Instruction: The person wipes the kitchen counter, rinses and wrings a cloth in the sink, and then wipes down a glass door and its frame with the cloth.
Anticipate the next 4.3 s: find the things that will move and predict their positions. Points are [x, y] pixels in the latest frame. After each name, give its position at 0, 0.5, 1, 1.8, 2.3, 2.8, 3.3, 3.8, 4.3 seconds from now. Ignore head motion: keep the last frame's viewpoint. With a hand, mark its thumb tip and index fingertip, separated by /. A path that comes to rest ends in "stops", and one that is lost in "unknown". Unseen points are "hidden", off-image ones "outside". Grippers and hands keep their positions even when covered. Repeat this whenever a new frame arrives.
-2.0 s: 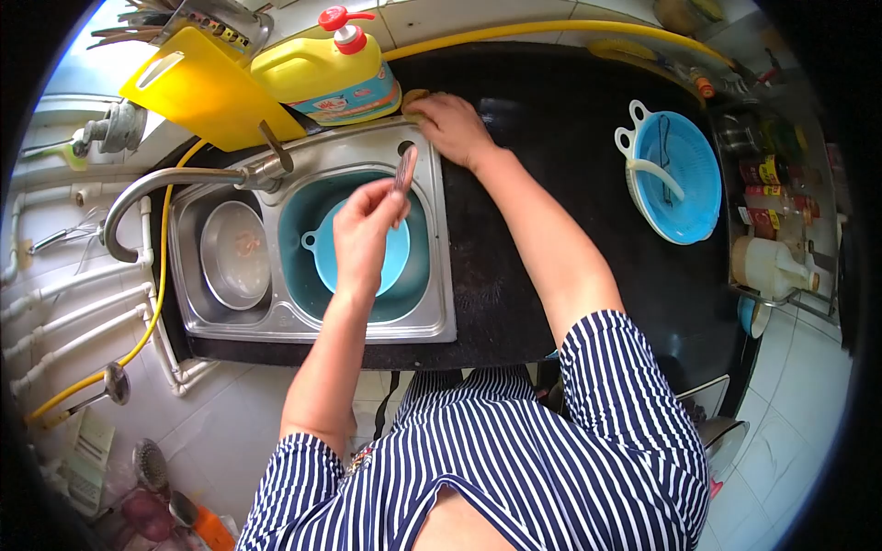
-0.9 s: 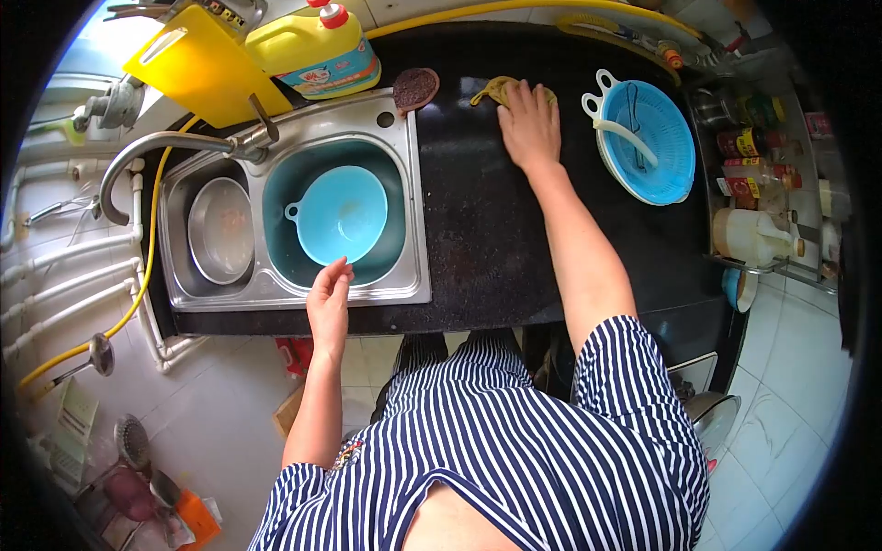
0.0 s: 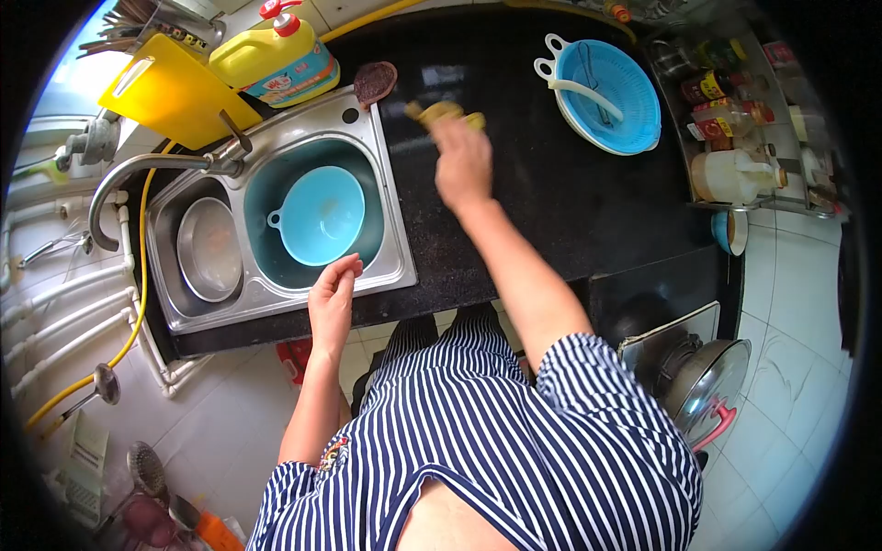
yellow cloth: [444, 116] [570, 220] [380, 109] [545, 219] [427, 262] [286, 314] [174, 341] [348, 297] [366, 156]
left hand: [350, 269]/[356, 255] [284, 307]/[273, 287] [282, 324]/[257, 305] [286, 324]/[257, 302] [286, 321]/[256, 300] [279, 384]/[261, 363] [237, 410]/[227, 396] [218, 337]/[209, 317] [243, 309]/[238, 290]
right hand: [441, 143]/[438, 120] [552, 222]/[571, 200] [374, 116]/[369, 91] [523, 241]/[546, 216] [430, 290]/[422, 262] [299, 341]/[275, 329] [188, 356]/[176, 353] [353, 316]/[332, 296] [368, 154]/[359, 135]

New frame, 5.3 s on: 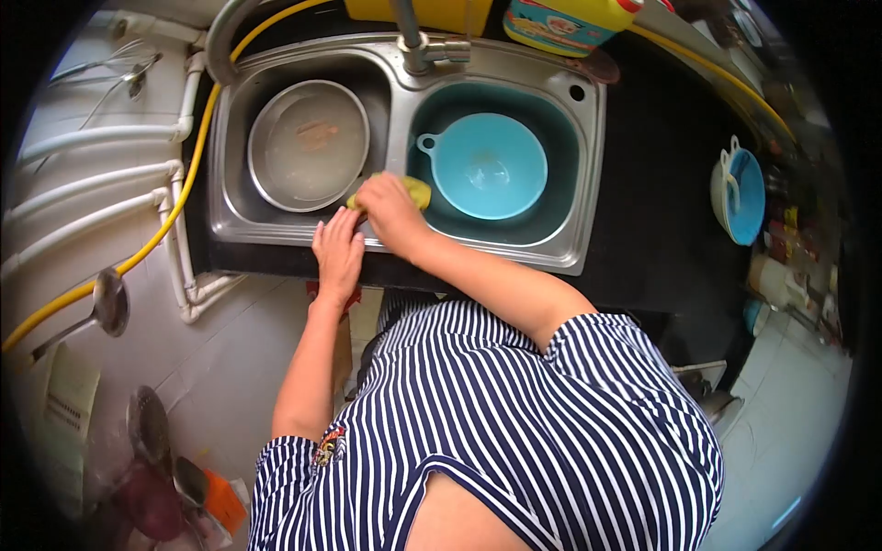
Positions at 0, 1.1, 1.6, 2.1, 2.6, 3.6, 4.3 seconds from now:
yellow cloth: [397, 193] [286, 144] [316, 165] [343, 148] stops
light blue plastic basin with loop handle: [488, 165] [488, 165] [488, 165] [488, 165] [488, 165] [488, 165] [442, 141]
small pinkish-gray scrubbing rag: [316, 135] hidden hidden [283, 139] [311, 136] [593, 81] [609, 93]
left hand: [359, 234]/[355, 209] [275, 170]/[276, 152] [324, 152]/[325, 153] [282, 133]/[306, 131] [236, 131]/[250, 126] [325, 161]/[315, 155] [339, 183]/[355, 177]
right hand: [370, 210]/[362, 201] [306, 176]/[295, 157] [323, 132]/[329, 122] [270, 142]/[283, 143] [303, 134]/[308, 138] [570, 83]/[581, 82] [511, 171]/[514, 159]

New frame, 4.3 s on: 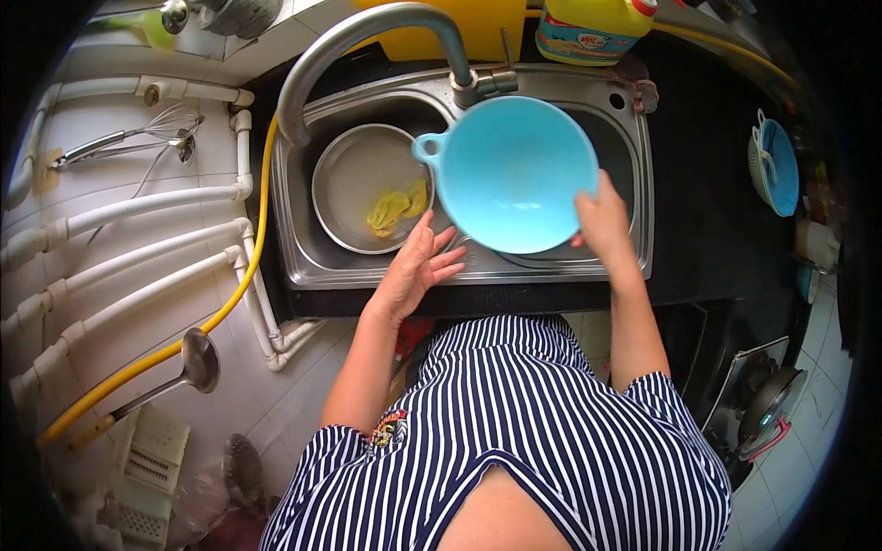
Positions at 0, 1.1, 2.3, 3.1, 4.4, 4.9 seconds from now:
yellow cloth: [395, 208] [395, 208] [395, 208] [395, 208] [372, 184] [358, 196]
light blue plastic basin with loop handle: [515, 175] [373, 206] [465, 191] [692, 156] stops
blue colander stacked with white bowl and ladle: [774, 167] [774, 167] [774, 165] [726, 169] [702, 174] [702, 174]
left hand: [428, 227]/[435, 217] [350, 236]/[350, 221] [434, 239]/[416, 213] [682, 184]/[673, 161] [341, 193]/[346, 199] [346, 187]/[365, 187]
right hand: [580, 194]/[579, 180] [479, 231]/[475, 217] [776, 186]/[762, 187] [753, 210]/[742, 207] [400, 188]/[400, 177] [331, 228]/[335, 220]

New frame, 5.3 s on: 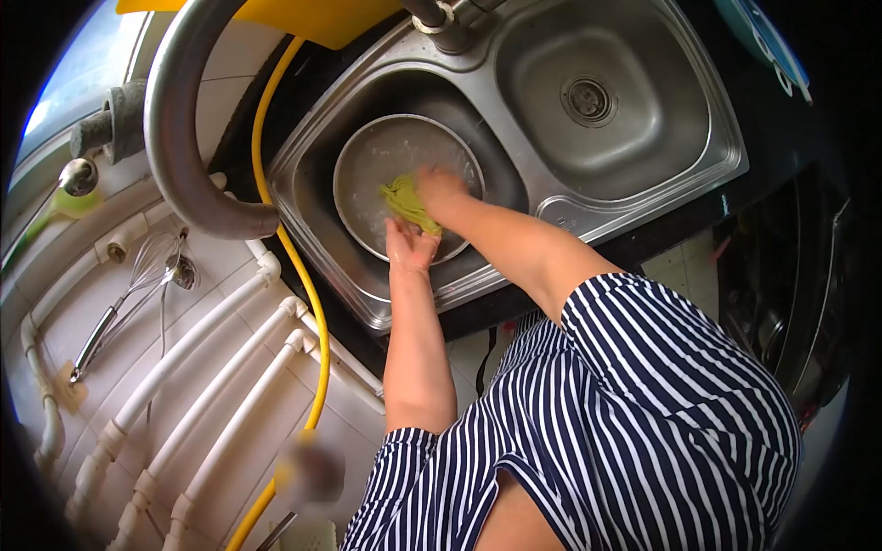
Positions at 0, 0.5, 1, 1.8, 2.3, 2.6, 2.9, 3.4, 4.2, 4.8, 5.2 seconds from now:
yellow cloth: [409, 202] [391, 212] [394, 211] [398, 195] [411, 196] [403, 210] [395, 227] [406, 223] hidden hidden hidden
left hand: [386, 218]/[410, 204] [370, 222]/[378, 213] [371, 230]/[391, 208] [379, 205]/[402, 193] [368, 205]/[378, 202] [379, 205]/[401, 197] [376, 204]/[398, 195] [373, 210]/[399, 207] [373, 207]/[392, 189] [333, 206]/[346, 169] [355, 209]/[362, 203]
right hand: [421, 186]/[422, 167] [405, 173]/[404, 157] [363, 257]/[368, 248] [394, 246]/[398, 226] [418, 173]/[415, 162] [406, 213]/[413, 207] [386, 217]/[393, 215] [384, 259]/[392, 244] [364, 239]/[369, 208] [345, 203]/[342, 173] [340, 159]/[325, 214]

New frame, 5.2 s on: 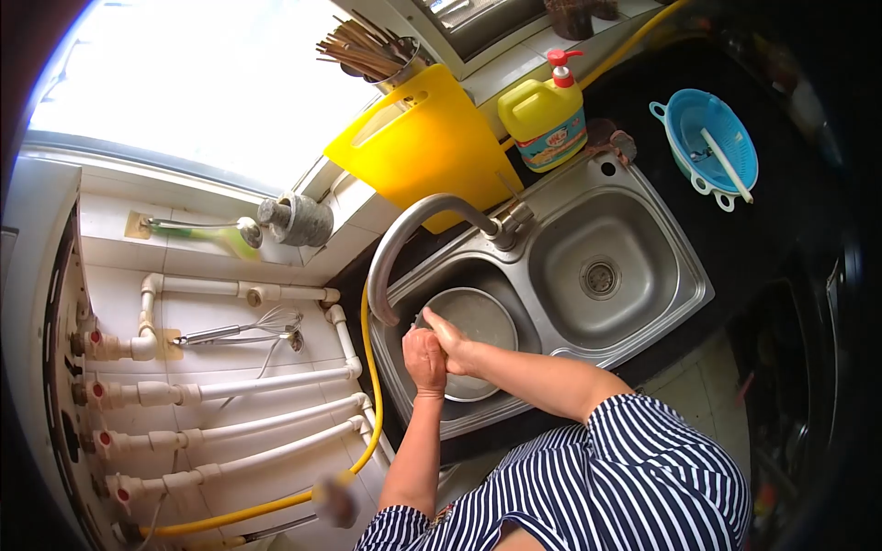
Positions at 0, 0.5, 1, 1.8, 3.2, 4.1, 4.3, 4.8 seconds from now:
yellow cloth: hidden hidden hidden [415, 350] [582, 288] [573, 479] [572, 510] outside
left hand: [431, 334]/[435, 334] [417, 315]/[439, 324] [424, 327]/[431, 334] [383, 340]/[408, 351] [562, 305]/[561, 298] [565, 499]/[541, 458] [508, 508]/[502, 497] outside
right hand: [427, 305]/[410, 336] [428, 303]/[419, 334] [417, 312]/[411, 339] [414, 320]/[418, 345] [588, 239]/[583, 226] [577, 479]/[557, 459] [548, 498]/[562, 488] outside

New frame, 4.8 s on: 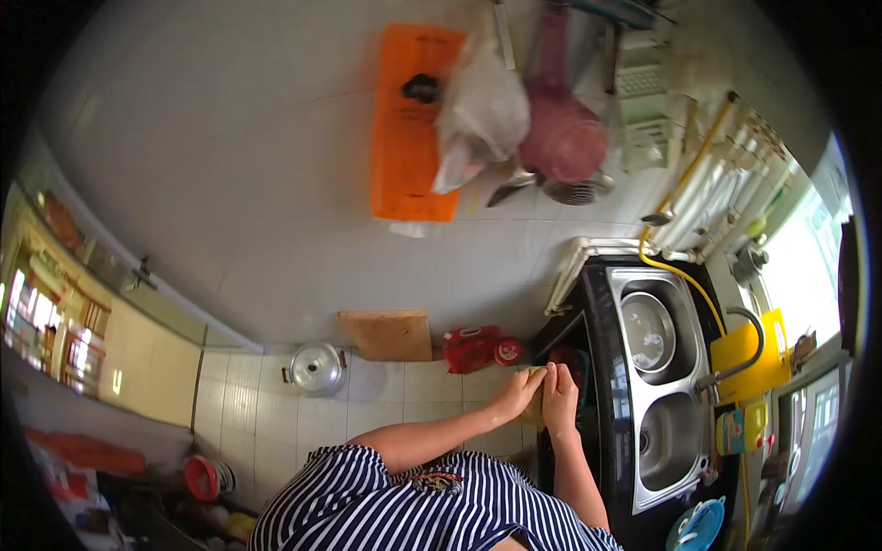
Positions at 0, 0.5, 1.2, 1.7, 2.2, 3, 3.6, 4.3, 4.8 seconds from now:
yellow cloth: [536, 397] [497, 391] [410, 399] [247, 482] [187, 495] [132, 379] [112, 361] [123, 346] [122, 351]
left hand: [541, 368]/[541, 375] [491, 360]/[471, 329] [377, 410]/[388, 393] [238, 496]/[249, 482] [182, 489]/[189, 476] [96, 425]/[95, 428] unknown
right hand: [551, 365]/[549, 375] [501, 367]/[474, 362] [404, 362]/[388, 380] [246, 467]/[243, 456] [183, 502]/[180, 501] [129, 364]/[125, 372] [111, 346]/[108, 351] [123, 331]/[119, 335] [122, 338]/[118, 341]

